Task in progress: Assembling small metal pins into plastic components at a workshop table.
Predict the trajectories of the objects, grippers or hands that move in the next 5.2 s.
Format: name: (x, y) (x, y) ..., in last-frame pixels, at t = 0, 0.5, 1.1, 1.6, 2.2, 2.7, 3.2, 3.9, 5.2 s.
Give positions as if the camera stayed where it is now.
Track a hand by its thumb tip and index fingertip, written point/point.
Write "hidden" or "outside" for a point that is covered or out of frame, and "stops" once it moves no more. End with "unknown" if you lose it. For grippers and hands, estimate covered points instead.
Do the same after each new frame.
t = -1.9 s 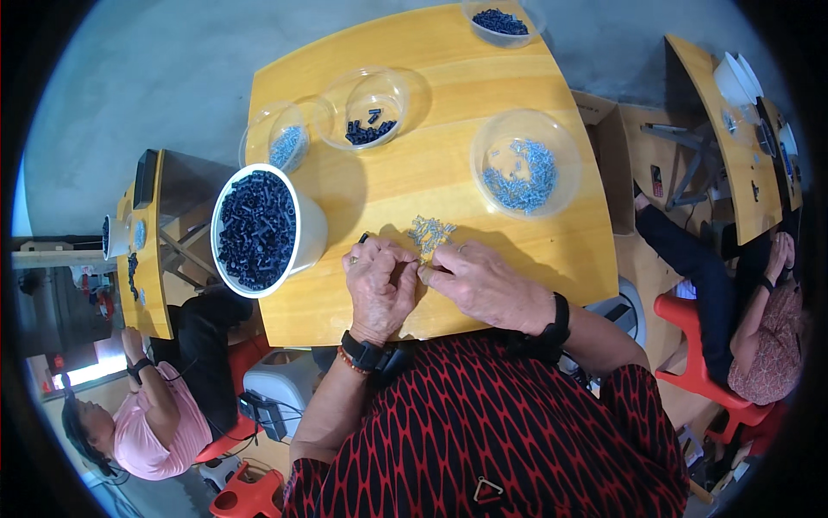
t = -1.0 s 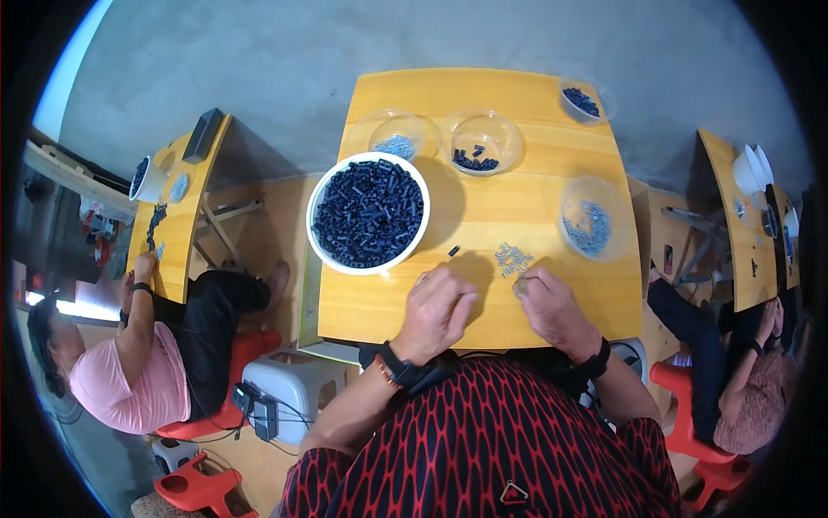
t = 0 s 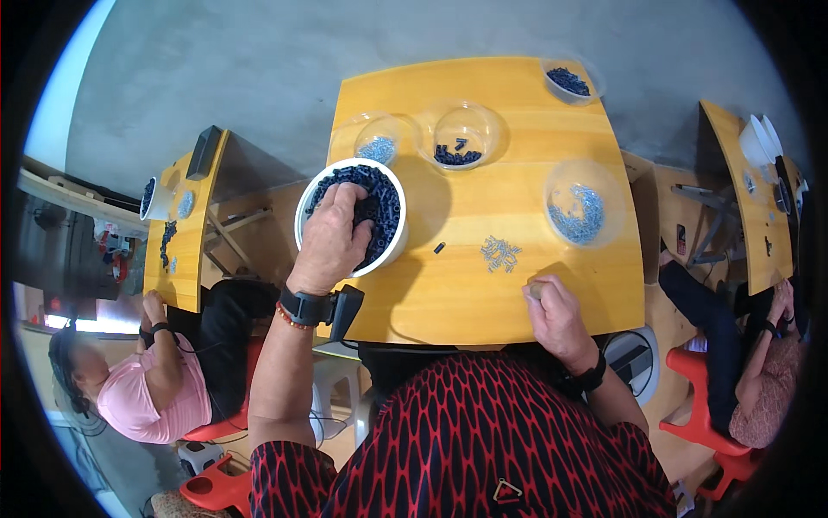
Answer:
handful of dark blue plastic components: hidden (341, 194) (327, 216) (313, 208) hidden hidden hidden (447, 265) (449, 277)
left hand: (363, 225)/(361, 196) (349, 199)/(350, 188) (324, 178)/(335, 179) (287, 168)/(309, 186) (466, 302)/(444, 300) (463, 287)/(457, 280) (460, 281)/(458, 272) (461, 279)/(465, 262) (464, 297)/(447, 247)

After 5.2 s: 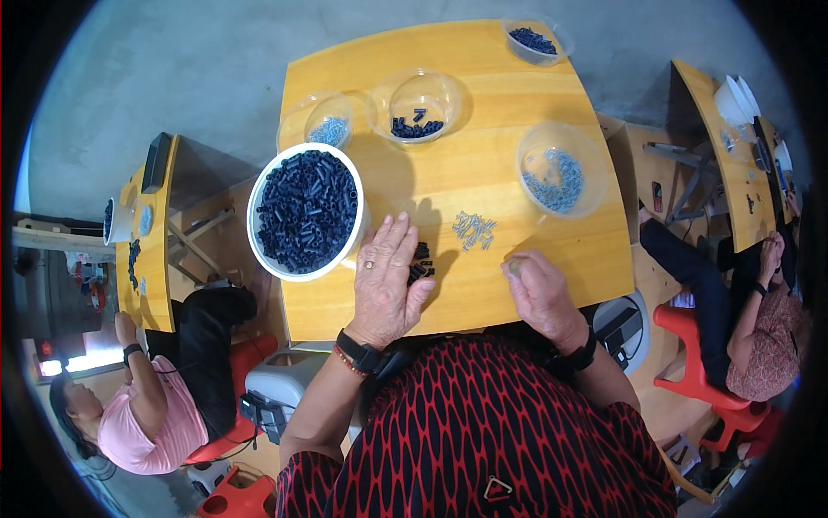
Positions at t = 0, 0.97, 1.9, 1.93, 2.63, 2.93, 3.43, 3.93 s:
dark blue plastic component: hidden hidden (381, 252) (381, 252) (373, 269) (369, 277) (385, 290) (407, 291)
small metal pin: hidden hidden hidden hidden hidden (502, 268) (407, 288) (410, 290)
left hand: (439, 282)/(415, 229) (416, 297)/(391, 251) (378, 273)/(381, 256) (378, 272)/(380, 254) (370, 272)/(367, 268) (369, 280)/(365, 274) (374, 289)/(374, 281) (399, 294)/(396, 289)
right hand: (512, 275)/(511, 269) (517, 276)/(511, 268) (517, 274)/(515, 268) (517, 274)/(515, 268) (516, 273)/(517, 270) (508, 272)/(508, 267) (420, 286)/(420, 279) (422, 289)/(423, 283)

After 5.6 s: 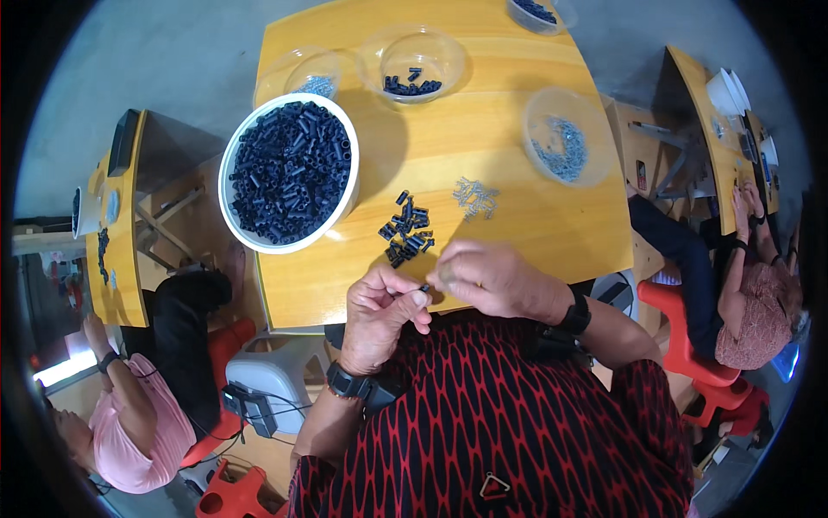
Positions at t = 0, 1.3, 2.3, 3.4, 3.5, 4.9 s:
dark blue plastic component: (424, 287) (374, 275) (377, 275) (402, 268) (408, 268) hidden
left hand: (418, 293)/(411, 290) (372, 281)/(367, 273) (373, 278)/(370, 273) (393, 272)/(395, 263) (398, 273)/(403, 264) (399, 269)/(411, 275)
right hand: (446, 287)/(444, 283) (454, 274)/(456, 268) (522, 120)/(530, 121) (442, 265)/(444, 258) (439, 268)/(443, 263) (433, 272)/(416, 273)

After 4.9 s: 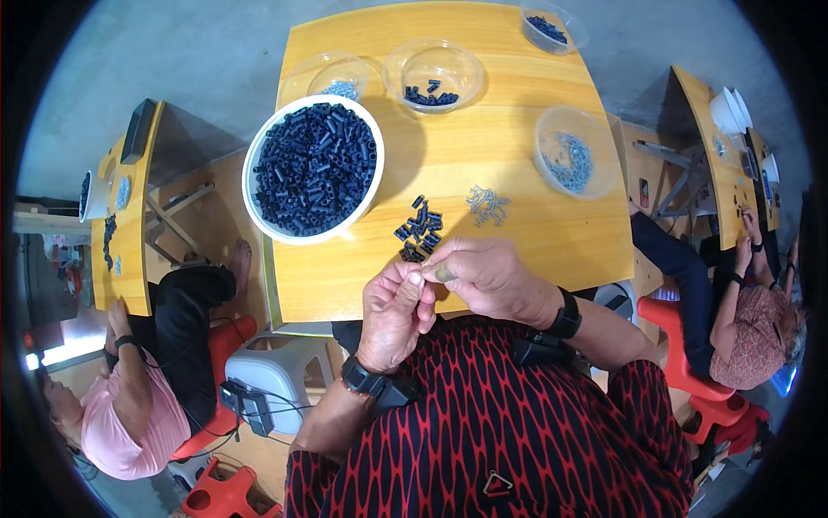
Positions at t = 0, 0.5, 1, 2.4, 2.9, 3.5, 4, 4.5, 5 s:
dark blue plastic component: hidden hidden hidden hidden hidden (401, 263) (395, 268) (413, 275) (428, 272)
small metal pin: hidden hidden hidden hidden hidden hidden hidden (501, 265) (436, 272)
left hand: (412, 269)/(423, 276) (410, 267)/(419, 269) (423, 286)/(431, 288) (266, 325)/(267, 331) (277, 320)/(267, 320) (403, 273)/(397, 266) (393, 274)/(385, 271) (412, 276)/(406, 268) (413, 273)/(414, 269)
right hand: (445, 274)/(429, 273) (437, 285)/(427, 252) (438, 300)/(441, 279) (505, 235)/(508, 232) (510, 247)/(517, 244) (493, 265)/(497, 261) (502, 258)/(504, 251) (504, 273)/(505, 263) (445, 275)/(453, 268)

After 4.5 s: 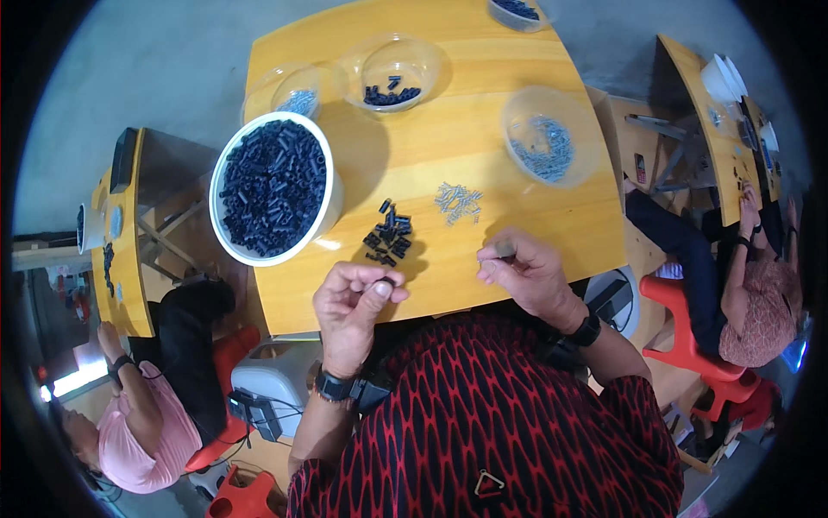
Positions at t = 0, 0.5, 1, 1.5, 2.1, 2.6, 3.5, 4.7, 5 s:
dark blue plastic component: (387, 281) (401, 277) (407, 278) (408, 280) (409, 283) (369, 280) (355, 279) (402, 260) (400, 258)
small metal pin: (480, 263) (408, 277) (410, 277) hidden hidden hidden hidden (403, 253) (401, 251)
left hand: (385, 282)/(379, 274) (385, 279)/(387, 275) (399, 281)/(398, 278) (407, 281)/(402, 280) (397, 283)/(401, 283) (367, 286)/(369, 284) (345, 282)/(350, 274) (389, 262)/(398, 260) (386, 261)/(396, 258)
right hand: (484, 270)/(484, 260) (418, 279)/(423, 272) (422, 280)/(433, 275) (425, 287)/(428, 279) (424, 285)/(426, 280) (407, 270)/(394, 264) (381, 263)/(383, 259) (409, 243)/(410, 239) (405, 242)/(403, 237)

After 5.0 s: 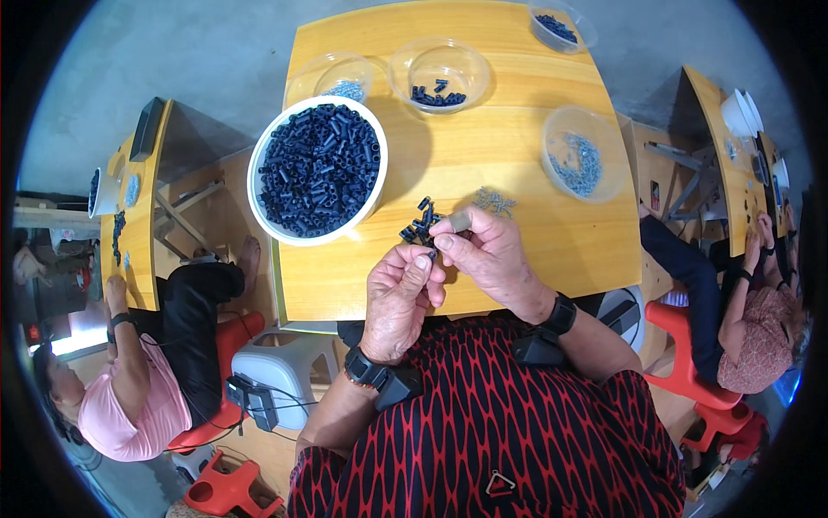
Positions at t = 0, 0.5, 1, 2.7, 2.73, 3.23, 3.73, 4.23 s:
dark blue plastic component: (432, 255) (430, 252) (428, 254) hidden hidden (394, 270) hidden hidden
left hand: (418, 256)/(427, 255) (416, 253)/(429, 253) (415, 255)/(427, 257) (417, 273)/(425, 272) (416, 274)/(423, 273) (382, 276)/(385, 277) (274, 323)/(268, 327) (292, 318)/(285, 319)
right hand: (439, 240)/(437, 235) (437, 237)/(435, 235) (435, 243)/(438, 242) (429, 287)/(439, 273) (429, 288)/(438, 275) (442, 285)/(444, 273) (511, 233)/(524, 230) (524, 237)/(532, 235)

